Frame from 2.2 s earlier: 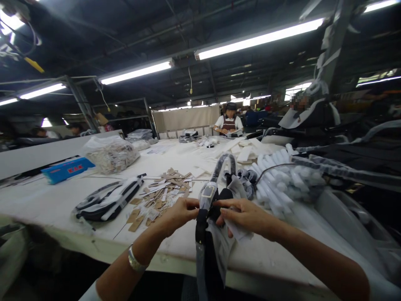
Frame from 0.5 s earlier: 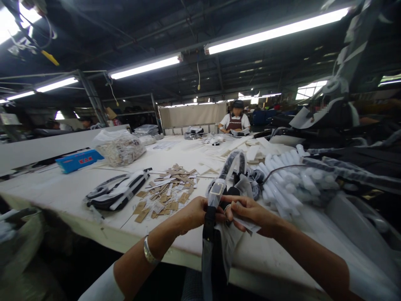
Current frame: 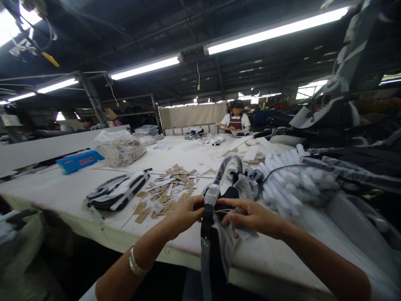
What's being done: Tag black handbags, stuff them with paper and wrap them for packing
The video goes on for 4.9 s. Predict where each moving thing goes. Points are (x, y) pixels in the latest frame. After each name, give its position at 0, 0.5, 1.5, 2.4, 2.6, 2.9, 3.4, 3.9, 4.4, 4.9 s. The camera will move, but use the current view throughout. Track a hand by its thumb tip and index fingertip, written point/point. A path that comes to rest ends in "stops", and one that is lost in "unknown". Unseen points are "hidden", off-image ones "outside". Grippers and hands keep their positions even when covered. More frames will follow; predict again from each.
black handbag with white wrapping: (221, 234) (222, 229) (221, 223) (212, 228) (210, 226) (212, 223) (218, 225) (224, 227) (222, 220) (222, 218)
paper hang tag with string: (241, 224) (228, 213) (202, 191) (195, 191) (192, 195) (198, 198) (199, 204) (196, 220) (210, 264) (203, 246)
left hand: (217, 211)/(215, 213) (203, 207)/(201, 207) (187, 198)/(183, 192) (185, 194)/(181, 183) (185, 192)/(178, 180) (193, 193)/(184, 179) (194, 198)/(196, 180) (187, 228)/(186, 210) (209, 290)/(220, 281) (205, 266)/(182, 232)

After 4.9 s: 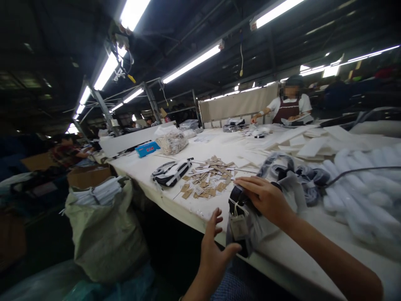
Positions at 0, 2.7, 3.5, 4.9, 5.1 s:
black handbag with gold clasp: hidden hidden (289, 203) (288, 179) (289, 179)
left hand: (239, 244)/(220, 212) (276, 186)/(275, 175) (255, 172)/(257, 167) (258, 159)/(263, 158) (251, 162)/(258, 160)

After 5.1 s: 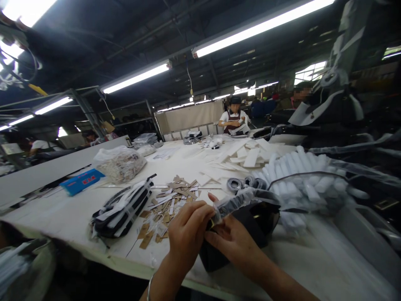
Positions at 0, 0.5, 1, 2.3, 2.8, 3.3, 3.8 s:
black handbag with gold clasp: (241, 230) (237, 233) (236, 238) (230, 234) (234, 236) (231, 243) (239, 253)
left hand: (207, 213)/(213, 211) (198, 225)/(204, 223) (207, 215)/(217, 224) (192, 223)/(192, 207) (204, 214)/(202, 199) (188, 197)/(188, 197) (209, 222)/(207, 211)
right hand: (205, 232)/(202, 210) (211, 223)/(213, 196) (238, 201)/(225, 187) (242, 216)/(242, 203) (263, 195)/(250, 181) (261, 189)/(252, 193) (264, 222)/(257, 210)

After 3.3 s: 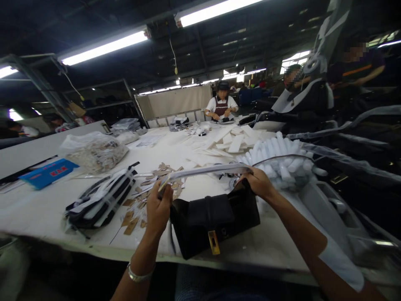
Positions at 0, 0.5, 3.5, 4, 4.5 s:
black handbag with gold clasp: (214, 220) (221, 227) (220, 218) (220, 218) (224, 235)
thin white wrapping sheet: hidden hidden (202, 156) (204, 151) (205, 142)
left hand: (169, 181)/(170, 182) (193, 204)/(191, 194) unknown
right hand: (242, 171)/(234, 175) (243, 200)/(237, 190) (204, 166)/(204, 160) (210, 150)/(211, 146) (223, 149)/(222, 149)

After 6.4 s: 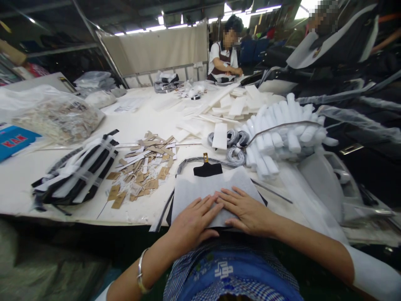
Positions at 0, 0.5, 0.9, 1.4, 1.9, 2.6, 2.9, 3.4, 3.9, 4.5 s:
thin white wrapping sheet: (214, 196) (201, 186) (198, 186) (202, 184) (209, 193) (214, 196) (214, 197) (213, 197) (208, 198) (213, 197)
left hand: (215, 233)/(223, 202) (197, 195)/(205, 191) (195, 198)/(205, 193) (200, 204)/(206, 192) (210, 226)/(217, 207) (212, 228)/(221, 213) (211, 229)/(221, 215) (211, 228)/(221, 214) (205, 220)/(221, 214) (212, 229)/(222, 213)
right hand: (225, 224)/(214, 201) (235, 210)/(215, 207) (212, 199)/(205, 205) (218, 213)/(212, 212) (237, 211)/(217, 205) (233, 225)/(221, 209) (233, 231)/(222, 210) (225, 208)/(215, 203) (222, 216)/(218, 213) (221, 212)/(211, 200)

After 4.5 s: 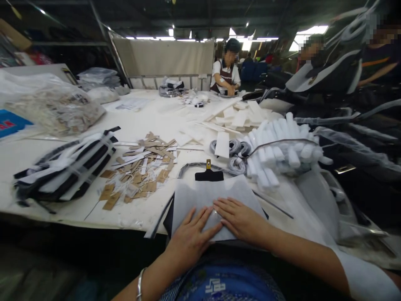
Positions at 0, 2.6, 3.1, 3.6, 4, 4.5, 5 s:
black handbag with gold clasp: (214, 209) hidden (208, 190) (218, 205) stops
thin white wrapping sheet: (214, 205) hidden (206, 195) (222, 209) (220, 207) (220, 210) (220, 210)

